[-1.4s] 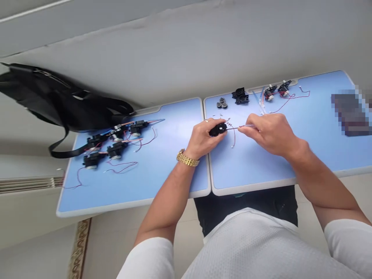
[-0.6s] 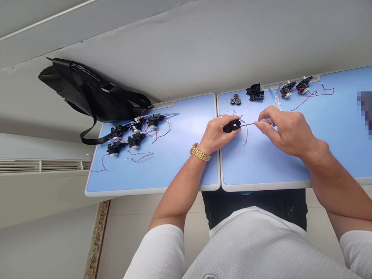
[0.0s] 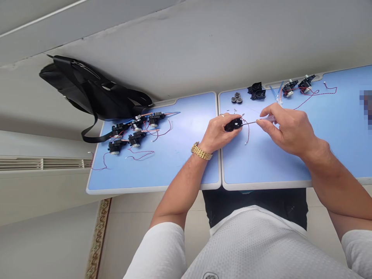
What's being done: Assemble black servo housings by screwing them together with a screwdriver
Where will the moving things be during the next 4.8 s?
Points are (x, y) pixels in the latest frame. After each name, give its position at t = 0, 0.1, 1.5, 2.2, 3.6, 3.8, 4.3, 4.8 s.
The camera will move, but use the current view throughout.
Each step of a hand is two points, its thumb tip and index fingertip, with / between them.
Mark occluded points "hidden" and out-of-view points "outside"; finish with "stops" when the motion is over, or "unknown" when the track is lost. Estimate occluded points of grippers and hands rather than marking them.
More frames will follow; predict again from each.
black servo housing with red wire: (234, 125) (234, 125) (233, 124) (235, 126) (233, 125) (232, 123) (232, 126) (206, 112)
screwdriver with clear and red handle: (259, 121) (259, 120) (258, 123) (259, 125) (260, 124) (280, 114) (277, 113) (268, 110)
left hand: (239, 128)/(242, 118) (239, 128)/(242, 118) (240, 128)/(242, 118) (241, 128)/(243, 119) (240, 127)/(243, 118) (237, 127)/(243, 116) (237, 130)/(244, 120) (215, 120)/(220, 108)
right hand: (257, 120)/(261, 120) (258, 120)/(258, 118) (254, 124)/(263, 126) (253, 124)/(261, 126) (259, 122)/(266, 126) (281, 112)/(282, 118) (281, 107)/(280, 116) (270, 111)/(265, 109)

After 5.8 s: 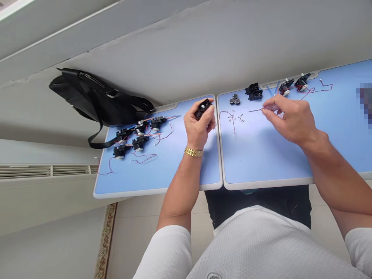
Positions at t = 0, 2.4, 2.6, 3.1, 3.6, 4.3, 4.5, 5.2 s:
black servo housing with red wire: (203, 109) hidden (216, 113) (229, 122) (235, 128) stops
screwdriver with clear and red handle: (265, 109) (249, 116) (258, 108) (262, 111) (258, 118) (256, 118) (256, 118) (256, 122)
right hand: (267, 111)/(262, 110) (254, 118)/(244, 117) (262, 109)/(255, 107) (264, 108)/(259, 110) (260, 115)/(257, 117) (260, 117)/(255, 117) (260, 118)/(256, 118) (263, 119)/(252, 126)

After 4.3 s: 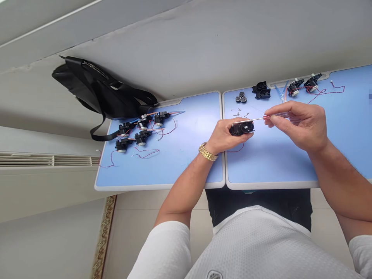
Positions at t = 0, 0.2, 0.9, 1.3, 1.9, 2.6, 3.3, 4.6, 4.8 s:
black servo housing with red wire: (242, 128) (242, 128) (241, 129) (241, 131) (243, 135) stops
screwdriver with clear and red handle: (266, 118) (265, 118) (265, 122) (266, 125) (267, 126) (264, 125) stops
left hand: (251, 135)/(252, 127) (250, 134)/(252, 126) (249, 133)/(253, 122) (245, 135)/(251, 125) (244, 139)/(252, 131) stops
right hand: (269, 117)/(264, 117) (269, 118)/(265, 118) (272, 119)/(261, 126) (274, 124)/(262, 129) (270, 124)/(267, 132) (266, 128)/(262, 123) (265, 130)/(260, 130) (264, 126)/(266, 128) (263, 126)/(268, 126)

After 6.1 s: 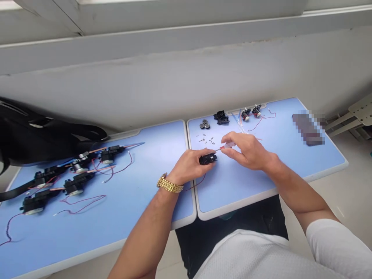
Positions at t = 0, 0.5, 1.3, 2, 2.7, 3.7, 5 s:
right hand: (220, 150)/(223, 147) (220, 150)/(227, 150) (224, 149)/(224, 147) (223, 150)/(226, 151) (223, 148)/(232, 151) (224, 150)/(225, 148) (226, 141)/(229, 143)

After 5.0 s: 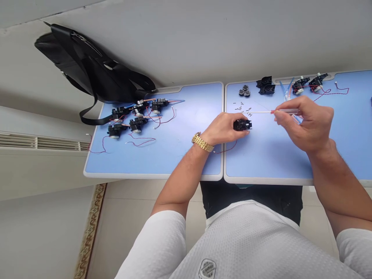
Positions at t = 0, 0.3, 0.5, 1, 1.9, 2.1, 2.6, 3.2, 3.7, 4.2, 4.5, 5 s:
black servo housing with red wire: (242, 125) (209, 90) (194, 84) (208, 89) (232, 108) (238, 113) (241, 118) stops
screwdriver with clear and red handle: (273, 112) (282, 96) (274, 103) (260, 116) (286, 101) (280, 112) (274, 119) (273, 118) stops
left hand: (246, 132)/(248, 125) (224, 89)/(222, 90) (200, 78)/(211, 81) (220, 84)/(218, 88) (242, 113)/(238, 109) (249, 119)/(246, 112) (251, 125)/(251, 115) (252, 127)/(251, 116) stops
right hand: (275, 110)/(275, 114) (287, 99)/(280, 95) (277, 107)/(270, 103) (264, 118)/(257, 116) (288, 103)/(285, 98) (283, 114)/(284, 108) (278, 121)/(277, 113) (278, 120)/(275, 116) (276, 121)/(273, 115) stops

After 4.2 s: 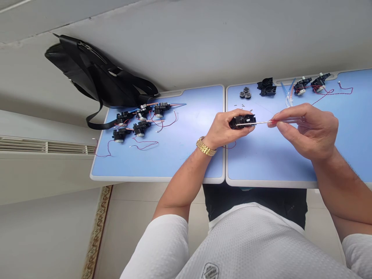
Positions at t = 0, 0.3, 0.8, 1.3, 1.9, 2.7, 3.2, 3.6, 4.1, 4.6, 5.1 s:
left hand: (253, 129)/(253, 119) (254, 130)/(254, 119) (254, 130)/(254, 120) (254, 129)/(254, 119) (253, 129)/(252, 119) (253, 130)/(254, 120) (251, 131)/(253, 123) (250, 134)/(252, 128) (249, 133)/(250, 127) stops
right hand: (277, 124)/(272, 119) (277, 125)/(272, 120) (277, 124)/(272, 120) (275, 126)/(272, 122) (279, 124)/(275, 120) (280, 123)/(273, 121) (278, 128)/(268, 131) (272, 128)/(274, 132) (272, 126)/(275, 130) (270, 127)/(268, 126) (270, 129)/(266, 126)

